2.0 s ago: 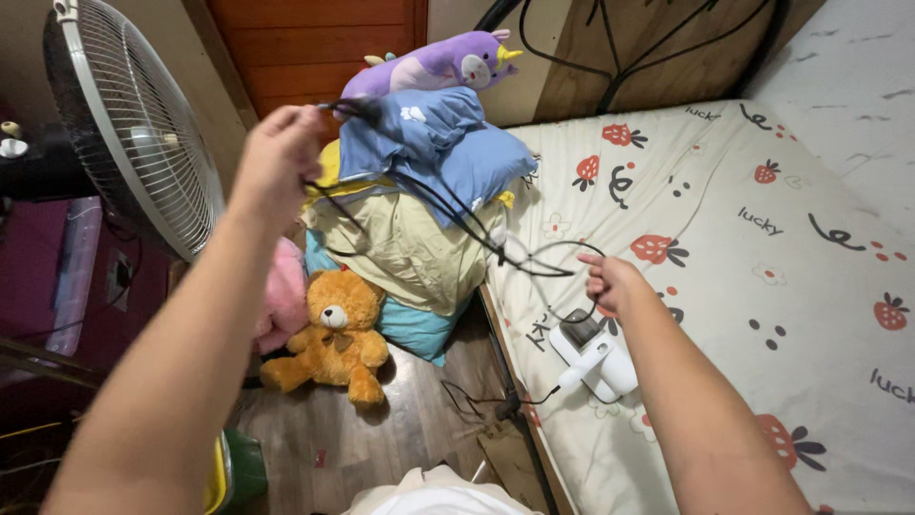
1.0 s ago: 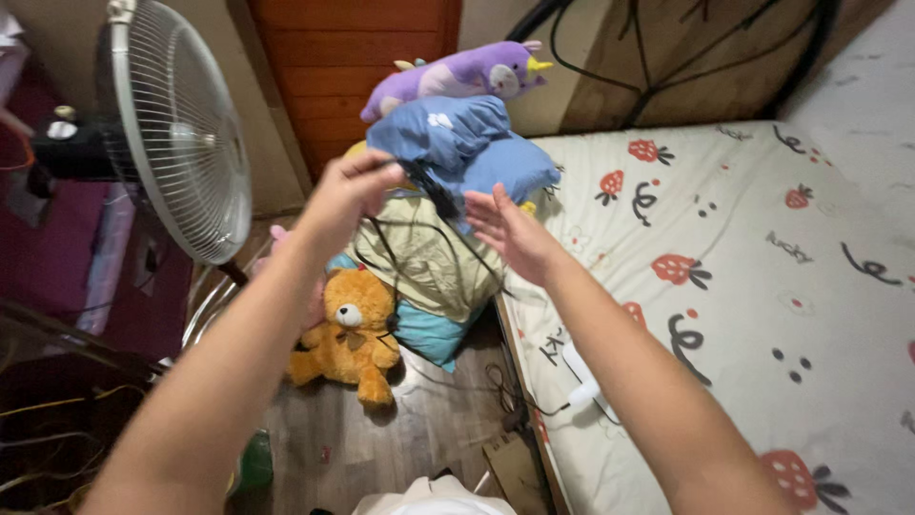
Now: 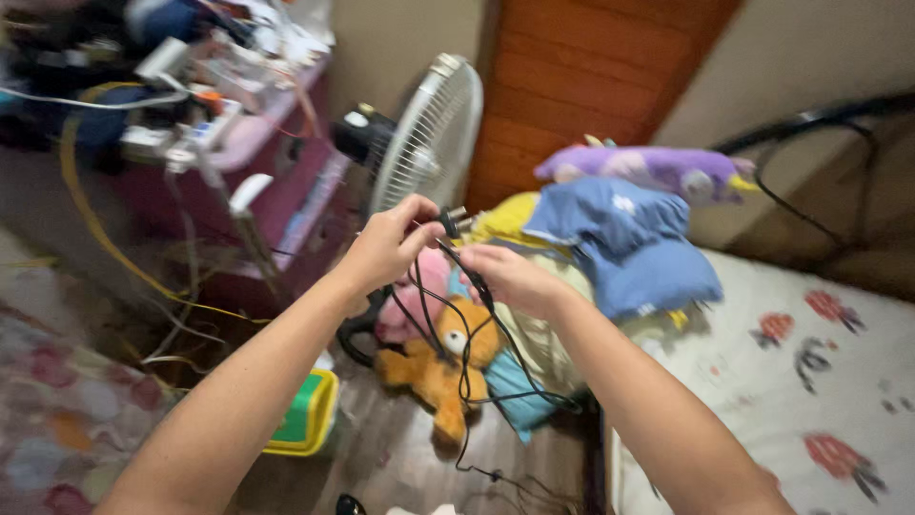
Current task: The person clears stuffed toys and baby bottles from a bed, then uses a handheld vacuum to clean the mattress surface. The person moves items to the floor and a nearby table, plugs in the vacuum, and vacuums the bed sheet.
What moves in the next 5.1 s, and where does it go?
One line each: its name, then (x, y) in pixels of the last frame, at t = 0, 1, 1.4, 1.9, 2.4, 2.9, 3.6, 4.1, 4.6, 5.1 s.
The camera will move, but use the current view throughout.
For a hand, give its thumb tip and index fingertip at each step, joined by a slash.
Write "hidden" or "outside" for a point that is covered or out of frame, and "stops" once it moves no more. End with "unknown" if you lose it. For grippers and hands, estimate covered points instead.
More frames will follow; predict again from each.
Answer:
black power cord with plug: (465, 269) (199, 138) (176, 82) (180, 40) (188, 36) (213, 60) (187, 43) (215, 74) (218, 81) (231, 93)
left hand: (438, 228)/(434, 218) (103, 64)/(87, 53) outside outside outside (178, 3)/(174, 1) outside (182, 5)/(185, 9) (185, 14)/(186, 14) (193, 23)/(196, 26)
right hand: (467, 255)/(454, 261) (264, 117)/(256, 119) (233, 87)/(238, 89) (212, 49)/(220, 58) (210, 41)/(211, 46) (246, 47)/(241, 48) outside/(196, 3) outside/(188, 8) (200, 1)/(194, 8) (208, 14)/(199, 17)

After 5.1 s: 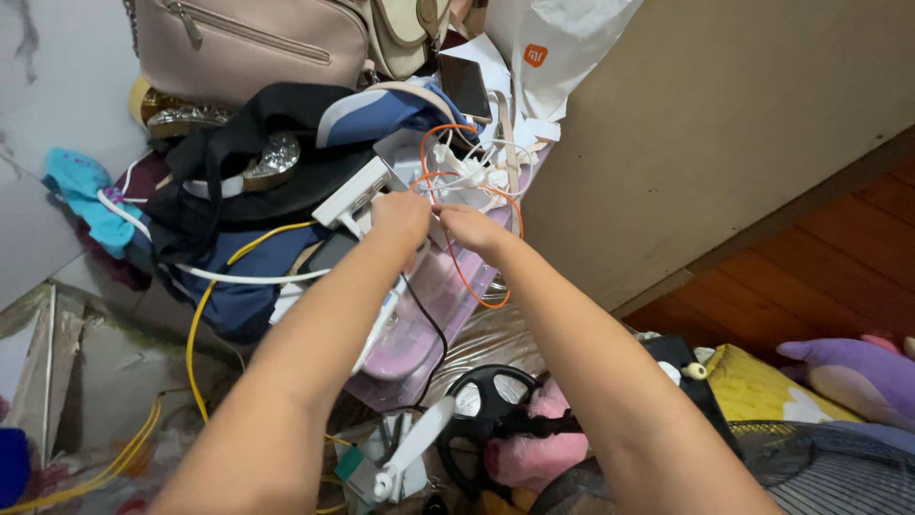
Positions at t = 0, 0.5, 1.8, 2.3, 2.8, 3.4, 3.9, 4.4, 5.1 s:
black power cord with plug: (436, 332) outside stops
left hand: (414, 221)/(415, 218) (532, 271)/(546, 252) outside outside outside outside outside outside outside
right hand: (443, 224)/(423, 211) (505, 269)/(499, 244) outside outside outside outside outside outside outside

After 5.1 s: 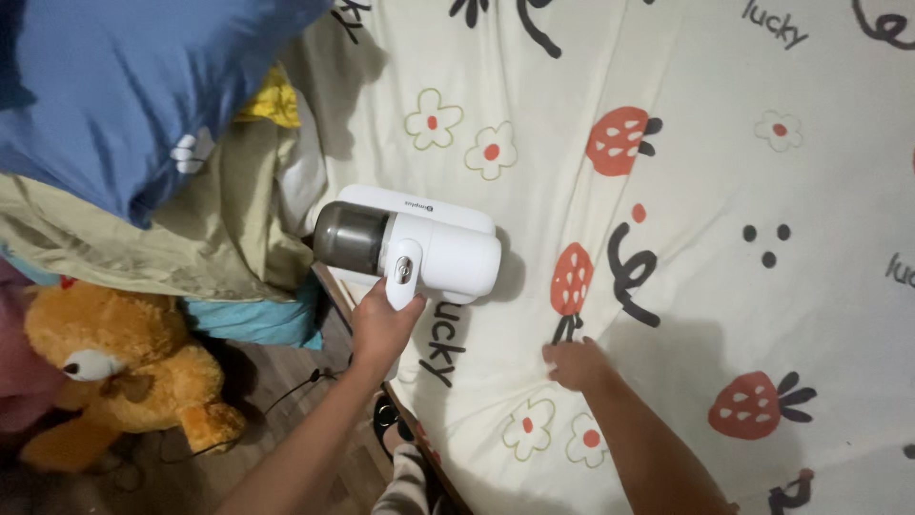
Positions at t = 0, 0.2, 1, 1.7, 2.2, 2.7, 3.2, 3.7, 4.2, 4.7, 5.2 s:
white handheld vacuum: (409, 249) (401, 242) (410, 213) (372, 170) (349, 134) (328, 121) (319, 114) (300, 101) (259, 68) (252, 64) (234, 59)
strawberry-print bed sheet: (643, 250) outside stops
left hand: (421, 299)/(401, 287) (416, 294)/(397, 282) (430, 259)/(403, 249) (403, 208)/(372, 202) (385, 165)/(367, 173) (371, 153)/(344, 154) (371, 146)/(346, 148) (362, 131)/(330, 142) (127, 116)/(101, 85) (63, 102)/(33, 79) (297, 96)/(256, 105)
right hand: (554, 370)/(552, 361) (517, 330)/(517, 296) (503, 322)/(496, 277) (420, 190)/(414, 137) (396, 145)/(378, 97) (382, 132)/(361, 80) (381, 119)/(357, 62) (368, 108)/(338, 55) (321, 96)/(276, 8) (318, 84)/(268, 2) (311, 84)/(254, 2)

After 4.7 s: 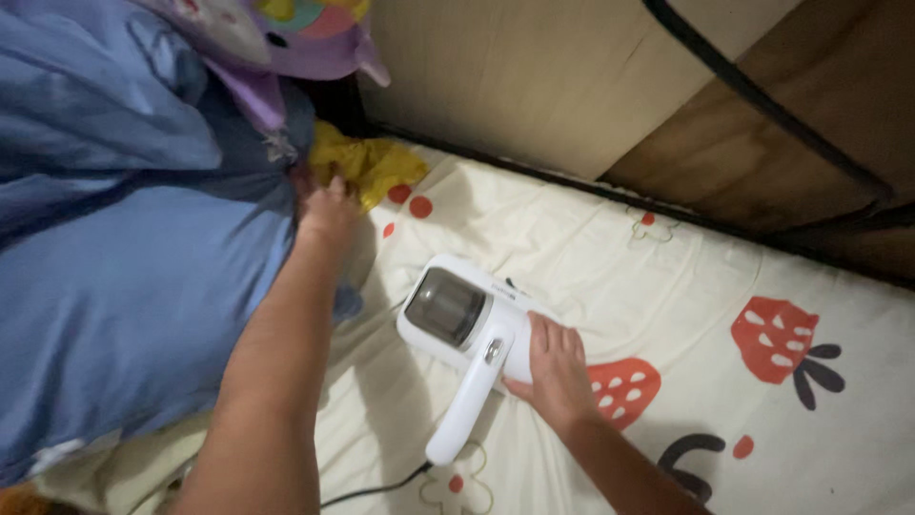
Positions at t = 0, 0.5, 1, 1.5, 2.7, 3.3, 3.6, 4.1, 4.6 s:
white handheld vacuum: (479, 328) (472, 318) (480, 247) (478, 193) (439, 367) (467, 335) (475, 339) (477, 281) (490, 207)
yellow cloth: (365, 162) (419, 206) stops
strawberry-print bed sheet: (643, 365) (643, 365) (643, 365) (643, 365) (643, 365) (598, 383) (599, 382) (599, 392) (599, 395)
left hand: (348, 211)/(350, 186) (487, 391)/(452, 360) (496, 297)/(469, 281) (494, 236)/(461, 215) (445, 436)/(420, 423) (460, 404)/(439, 388) (462, 410)/(443, 392) (476, 339)/(449, 314) (488, 249)/(468, 233)
right hand: (507, 382)/(533, 313) (502, 376)/(524, 305) (528, 292)/(538, 233) (524, 229)/(531, 179) (496, 416)/(489, 367) (570, 284)/(551, 277) (617, 323)/(608, 318) (624, 345)/(607, 334) (613, 347)/(601, 323)

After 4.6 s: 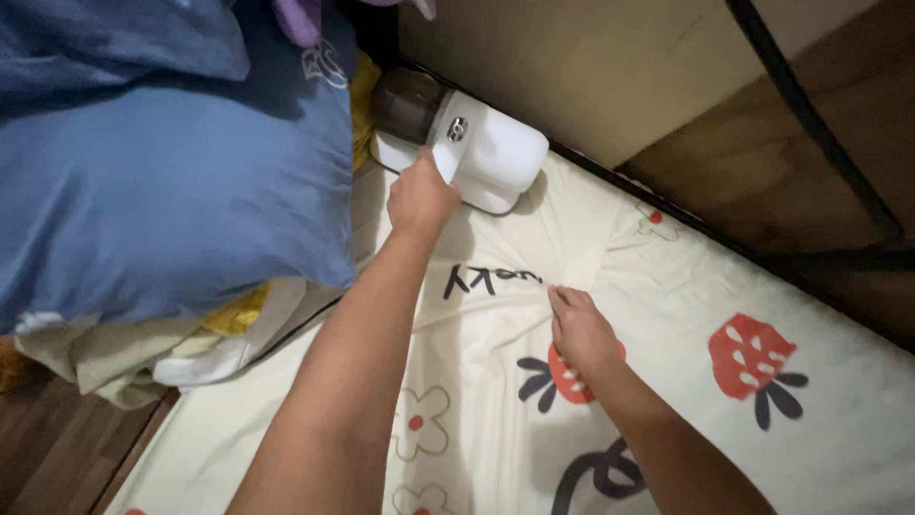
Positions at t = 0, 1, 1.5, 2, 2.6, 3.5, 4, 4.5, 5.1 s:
white handheld vacuum: (459, 140) (377, 378) (431, 306) (509, 187) (415, 293) (427, 181) (397, 198) (373, 308) (420, 384)
strawberry-print bed sheet: (529, 358) (517, 403) (511, 389) (510, 366) (506, 373) (525, 407) stops
left hand: (448, 186)/(429, 165) (343, 454)/(333, 414) (429, 356)/(398, 342) (510, 213)/(478, 216) (393, 334)/(365, 324) (429, 206)/(407, 207) (400, 228)/(380, 231) (373, 346)/(354, 343) (409, 472)/(389, 418)
right hand: (557, 314)/(551, 288) (557, 418)/(554, 420) (557, 436)/(556, 441) (523, 406)/(538, 404) (527, 432)/(544, 427) (476, 220)/(492, 181) (448, 237)/(459, 200) (425, 348)/(437, 311) (475, 463)/(507, 411)

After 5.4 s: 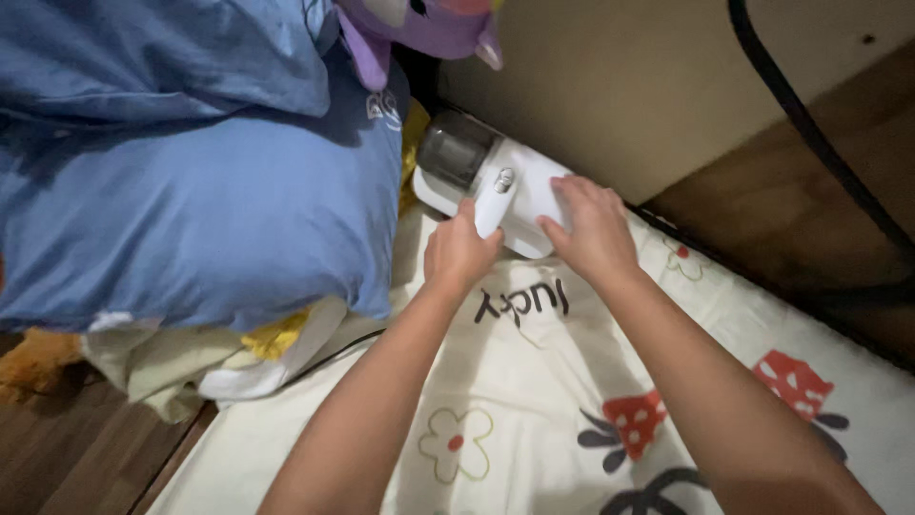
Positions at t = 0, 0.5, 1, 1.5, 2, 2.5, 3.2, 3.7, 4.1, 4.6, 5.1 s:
white handheld vacuum: (495, 180) (485, 168) (470, 207) (459, 289) (455, 346) (571, 260) (615, 251) (607, 257) (577, 227) (573, 327) (570, 415)
left hand: (499, 233)/(473, 211) (511, 202)/(476, 200) (492, 244)/(461, 236) (479, 334)/(445, 329) (466, 410)/(435, 376) (578, 313)/(547, 290) (636, 290)/(589, 275) (634, 299)/(590, 290) (602, 260)/(559, 258) (599, 365)/(555, 353) (576, 461)/(539, 451)
right hand: (541, 220)/(557, 182) (529, 204)/(543, 159) (515, 242)/(523, 195) (505, 329)/(514, 281) (502, 389)/(516, 343) (627, 303)/(652, 259) (659, 297)/(680, 258) (652, 299)/(670, 261) (617, 267)/(636, 232) (622, 370)/(643, 332) (619, 475)/(639, 425)

